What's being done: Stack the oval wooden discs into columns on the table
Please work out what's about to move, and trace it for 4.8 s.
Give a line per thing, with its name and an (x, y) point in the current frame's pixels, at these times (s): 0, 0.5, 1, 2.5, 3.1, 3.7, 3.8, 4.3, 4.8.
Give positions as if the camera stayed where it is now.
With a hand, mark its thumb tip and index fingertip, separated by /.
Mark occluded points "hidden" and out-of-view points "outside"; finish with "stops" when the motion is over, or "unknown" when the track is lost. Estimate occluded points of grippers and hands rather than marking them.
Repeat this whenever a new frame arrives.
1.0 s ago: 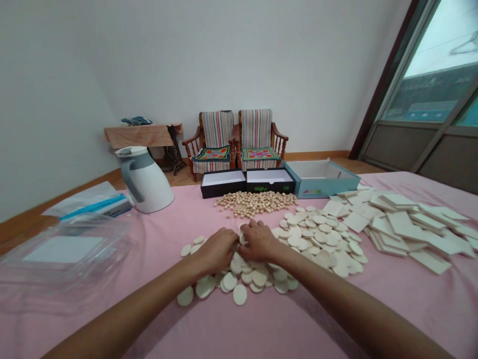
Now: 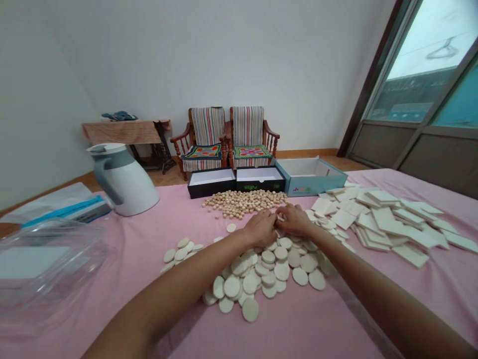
pile of oval wooden discs: (261, 261) (245, 271) (237, 270) stops
bunch of small wooden beads: (245, 202) (245, 202) (245, 202) (239, 205) (236, 195) (241, 198) stops
left hand: (275, 232)/(276, 225) (230, 253)/(237, 252) (225, 218)/(226, 215) (240, 218)/(240, 212) (238, 187)/(236, 186) (199, 232)/(206, 233) (198, 231)/(205, 233) (226, 213)/(228, 208) (226, 226)/(232, 226)
right hand: (276, 220)/(278, 215) (240, 249)/(241, 238) (259, 219)/(260, 214) (241, 220)/(242, 212) (239, 192)/(238, 187) (254, 217)/(248, 216) (256, 217)/(250, 218) (249, 197)/(247, 197) (253, 211)/(248, 212)

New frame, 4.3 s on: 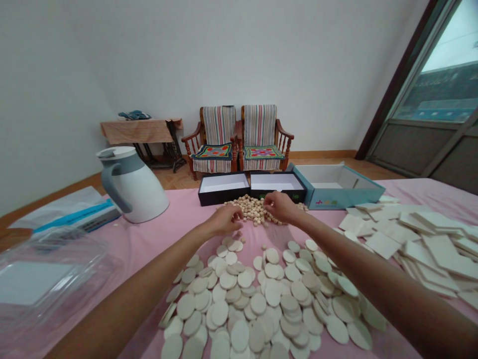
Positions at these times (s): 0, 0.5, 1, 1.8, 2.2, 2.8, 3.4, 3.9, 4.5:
pile of oval wooden discs: (254, 299) (254, 299) (254, 299) (275, 297) (269, 302) (256, 306) (240, 303) (257, 300) (257, 299)
left hand: (241, 225)/(243, 220) (240, 241)/(247, 241) (246, 225)/(250, 225) (354, 325)/(340, 279) (305, 282)/(301, 268) (242, 283)/(244, 280) (205, 265)/(207, 263) (256, 279)/(258, 266) (261, 253)/(271, 250)
right hand: (267, 209)/(264, 208) (271, 225)/(265, 225) (272, 214)/(269, 214) (318, 237)/(315, 232) (296, 241)/(293, 237) (247, 243)/(242, 242) (241, 221)/(236, 220) (319, 222)/(319, 223) (302, 241)/(294, 239)

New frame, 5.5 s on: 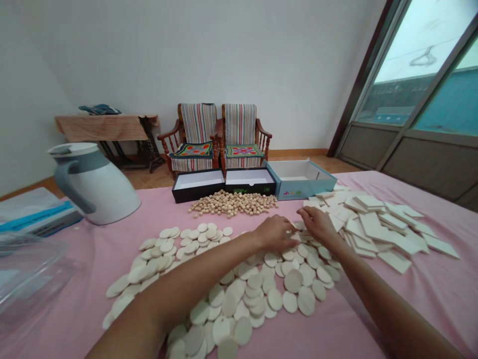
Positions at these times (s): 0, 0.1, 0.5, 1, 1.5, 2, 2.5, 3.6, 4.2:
pile of oval wooden discs: (232, 279) (232, 280) (229, 281) (219, 287) (215, 288) (201, 280) (197, 281) (189, 287) (193, 290)
left hand: (299, 245)/(295, 236) (314, 259)/(304, 240) (284, 250)/(286, 239) (239, 256)/(243, 247) (198, 256)/(207, 247) outside/(275, 330) (235, 301)/(245, 294) (238, 274)/(244, 269) (207, 274)/(215, 263)
right hand: (299, 211)/(297, 217) (303, 215)/(303, 221) (288, 226)/(286, 228) (245, 235)/(239, 236) (297, 230)/(303, 221) (261, 246)/(261, 233) (307, 251)/(300, 223) (251, 265)/(237, 250) (269, 224)/(262, 219)

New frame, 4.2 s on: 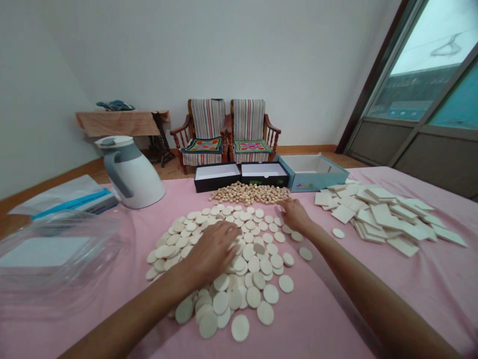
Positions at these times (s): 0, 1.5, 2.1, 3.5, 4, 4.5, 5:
pile of oval wooden discs: (220, 261) (212, 254) (212, 257) (201, 257) (191, 258) (189, 257) (192, 264)
left hand: (235, 247)/(241, 238) (270, 259)/(266, 261) (244, 255)/(246, 241) (260, 304)/(260, 285) (232, 286)/(237, 281) (224, 282)/(228, 282) (244, 230)/(245, 230)
right hand: (284, 211)/(276, 207) (293, 240)/(289, 231) (260, 240)/(252, 236) (262, 249)/(251, 241) (246, 251)/(233, 241) (253, 224)/(251, 212) (253, 223)/(244, 217)

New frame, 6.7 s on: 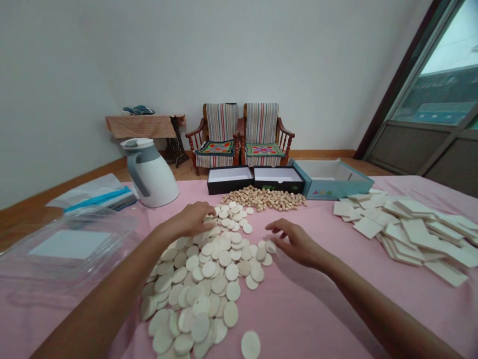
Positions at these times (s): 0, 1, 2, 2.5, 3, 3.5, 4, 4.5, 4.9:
pile of oval wooden discs: (202, 274) (210, 274) (211, 268) (211, 268) (211, 268) (205, 278) (203, 282) (202, 281) (196, 274)
left hand: (213, 225)/(216, 218) (225, 214)/(231, 214) (230, 213)/(239, 213) (239, 212)/(243, 214) (245, 214)/(248, 216) (249, 246)/(248, 238) (234, 239)/(238, 238) (217, 230)/(221, 222) outside/(234, 327)
right hand: (274, 237)/(266, 230) (242, 216)/(235, 214) (269, 214)/(258, 216) (258, 211)/(247, 211) (282, 212)/(274, 213) (269, 269)/(258, 249) (250, 257)/(244, 244) (234, 240)/(230, 227) outside/(225, 299)

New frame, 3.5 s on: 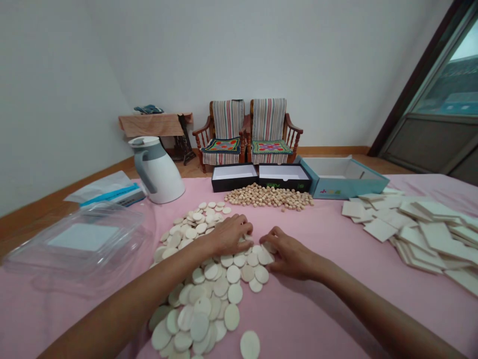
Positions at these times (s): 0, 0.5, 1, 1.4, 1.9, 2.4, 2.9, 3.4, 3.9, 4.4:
pile of oval wooden discs: (208, 274) (206, 278) (205, 277) (199, 270) (195, 259) (203, 265) (207, 267) (205, 270) stops
left hand: (252, 245)/(251, 237) (237, 238)/(241, 236) (219, 228)/(224, 220) outside/(233, 325) (222, 307)/(234, 279) (225, 235)/(228, 217) (230, 207)/(223, 205) (233, 209)/(229, 208) (231, 205)/(231, 213) (234, 210)/(233, 216)
right hand: (271, 269)/(261, 249) (252, 256)/(247, 243) (236, 239)/(232, 226) outside/(225, 297) (228, 284)/(217, 251) (249, 239)/(247, 231) (251, 239)/(247, 234) (251, 238)/(248, 234) (253, 236)/(249, 233) (255, 235)/(252, 231)

